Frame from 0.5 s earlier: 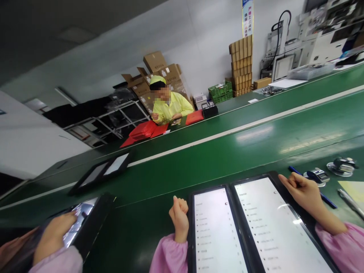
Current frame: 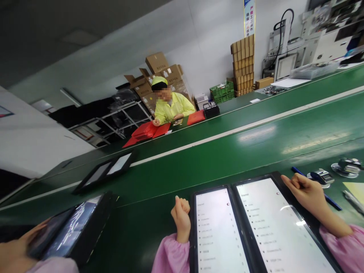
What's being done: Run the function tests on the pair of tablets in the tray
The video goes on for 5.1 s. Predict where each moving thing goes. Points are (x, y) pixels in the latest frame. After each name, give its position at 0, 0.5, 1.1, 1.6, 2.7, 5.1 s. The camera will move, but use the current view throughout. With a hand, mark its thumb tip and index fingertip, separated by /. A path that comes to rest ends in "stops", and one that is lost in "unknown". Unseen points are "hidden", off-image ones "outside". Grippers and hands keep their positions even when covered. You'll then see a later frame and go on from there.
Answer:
clear protective screen film: (219, 231) (219, 231) (219, 231) outside outside (235, 151)
clear protective screen film: (279, 226) (279, 226) (279, 226) (298, 270) (291, 253) (271, 141)
left hand: (176, 195)/(180, 213) (190, 191)/(188, 201) (221, 190)/(222, 196) outside outside unknown
right hand: (284, 177)/(303, 190) (276, 171)/(271, 171) (268, 185)/(267, 190) outside (344, 262)/(333, 270) (310, 175)/(305, 167)

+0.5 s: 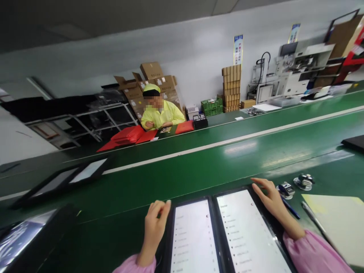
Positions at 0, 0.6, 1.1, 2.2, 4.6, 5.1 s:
black tray holding two tablets: (31, 243) (31, 243) (31, 243) (31, 243) hidden (176, 223)
clear protective screen film: (193, 237) (193, 237) outside outside (216, 161) (216, 161)
clear protective screen film: (249, 231) (249, 231) outside (258, 258) (246, 155) (246, 155)
clear protective screen film: hidden hidden hidden outside hidden (141, 236)
left hand: (170, 201)/(165, 213) (201, 200)/(202, 207) outside outside unknown
right hand: (251, 181)/(248, 182) (244, 195)/(244, 200) outside (297, 263)/(289, 271) (278, 186)/(275, 178) (211, 186)/(204, 183)

